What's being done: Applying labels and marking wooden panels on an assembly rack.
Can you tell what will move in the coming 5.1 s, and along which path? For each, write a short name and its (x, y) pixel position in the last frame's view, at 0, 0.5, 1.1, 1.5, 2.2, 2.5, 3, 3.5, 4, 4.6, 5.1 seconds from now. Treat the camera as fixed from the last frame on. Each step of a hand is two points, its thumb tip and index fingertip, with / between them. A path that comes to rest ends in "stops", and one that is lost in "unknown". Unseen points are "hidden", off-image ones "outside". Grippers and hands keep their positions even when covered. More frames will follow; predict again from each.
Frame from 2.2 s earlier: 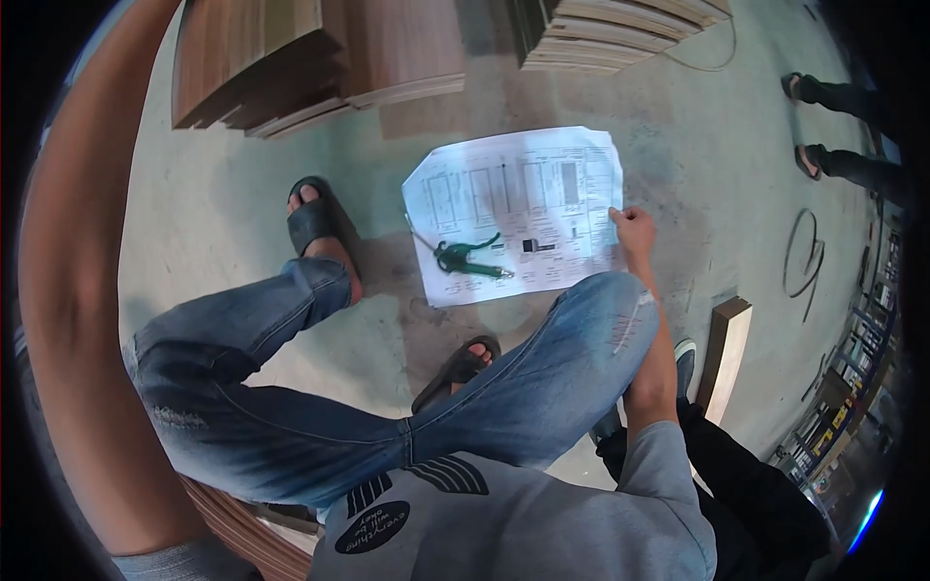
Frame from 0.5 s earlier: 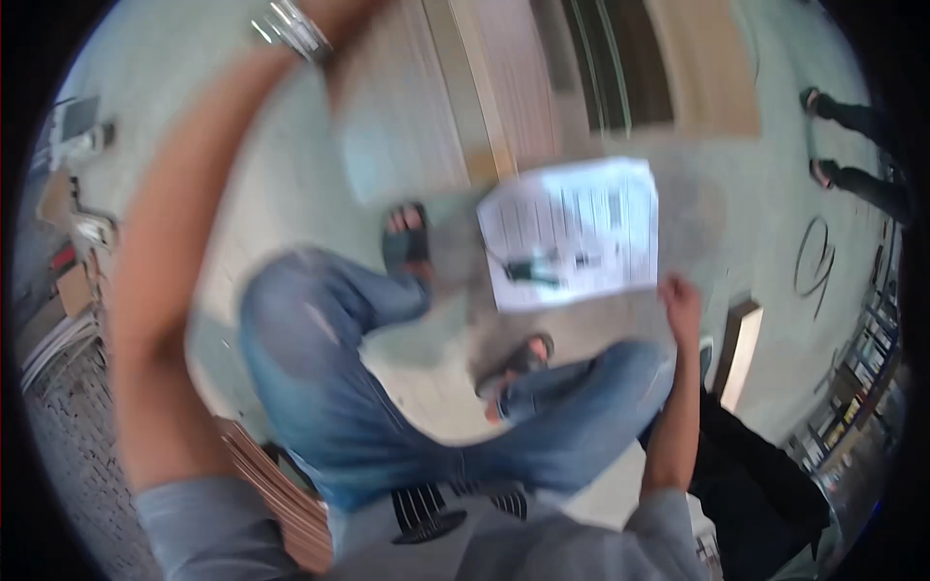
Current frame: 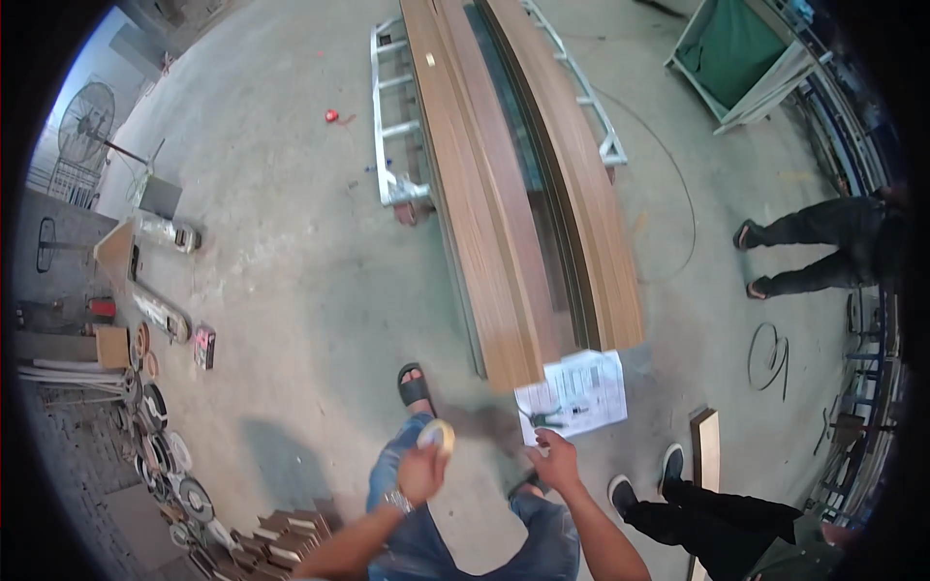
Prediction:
roll of masking tape: (436, 439) (320, 395) (319, 193) (336, 98) (424, 12) (399, 66) (469, 49) (435, 42) (419, 67) (414, 55) (427, 56)
long wooden panel with tape label: (468, 189) (468, 189) (468, 189) (468, 189) (468, 189) (413, 144) (494, 115) (544, 94) (544, 65) stops
strip of masking tape: hidden hidden hidden hidden hidden hidden hidden hidden hidden (420, 61) (441, 75)
left hand: (447, 452)/(440, 446) (322, 375)/(323, 380) (305, 253)/(316, 256) (339, 110)/(345, 108) (430, 26)/(432, 21) (411, 41)/(415, 56) (479, 23)/(485, 36) (453, 38)/(452, 44) (406, 74)/(425, 70) (412, 61)/(414, 62) (446, 74)/(448, 72)
right hand: (528, 449)/(540, 432) (485, 329)/(536, 296) (439, 194)/(477, 170) (435, 162)/(483, 138) (430, 136)/(471, 112) (419, 127)/(456, 102) (517, 125)/(549, 92) (563, 144)/(587, 114) (423, 70)/(433, 72) (420, 83)/(419, 85) (443, 94)/(441, 94)

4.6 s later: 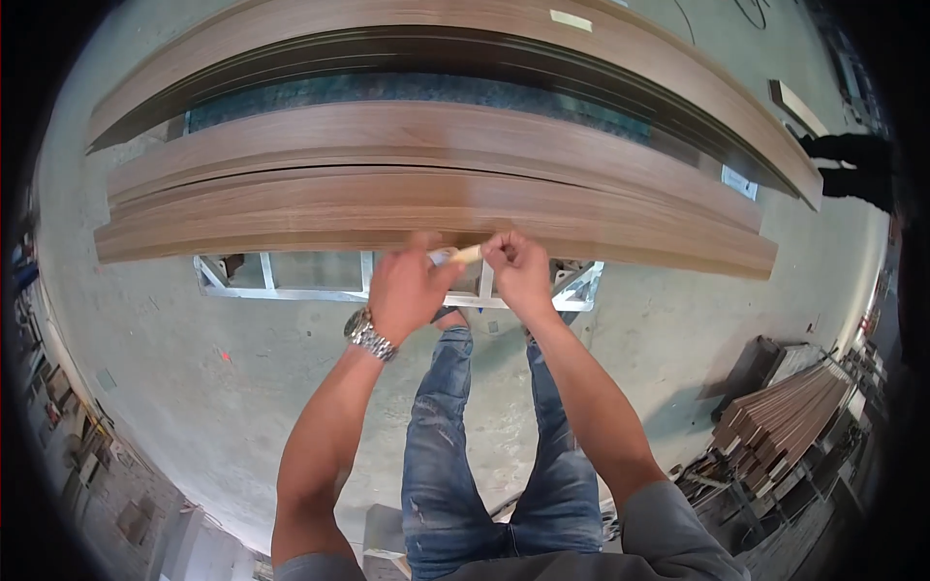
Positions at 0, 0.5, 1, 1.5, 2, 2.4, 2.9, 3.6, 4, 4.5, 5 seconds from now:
roll of masking tape: (436, 261) (416, 228) (417, 225) (431, 232) (313, 194) (325, 211) stops
blue marker pen: (480, 298) (480, 298) (480, 298) (480, 298) (480, 298) (480, 298) (492, 332) (564, 241) (531, 245) stops
strip of masking tape: (466, 254) (502, 216) stops
left hand: (459, 269)/(438, 260) (473, 199)/(458, 191) (478, 204)/(458, 190) (497, 210)/(476, 198) (358, 193)/(339, 180) (457, 327)/(452, 331) (497, 343)/(487, 343) (452, 185)/(435, 156) (450, 186)/(441, 163) (449, 186)/(440, 164) unknown
right hand: (481, 252)/(484, 253) (515, 214)/(521, 219) (488, 242)/(505, 208) (474, 251)/(481, 209) (499, 242)/(504, 205) (516, 237)/(529, 205) (551, 269)/(559, 246) (543, 230)/(547, 225) (506, 228)/(516, 221) stops

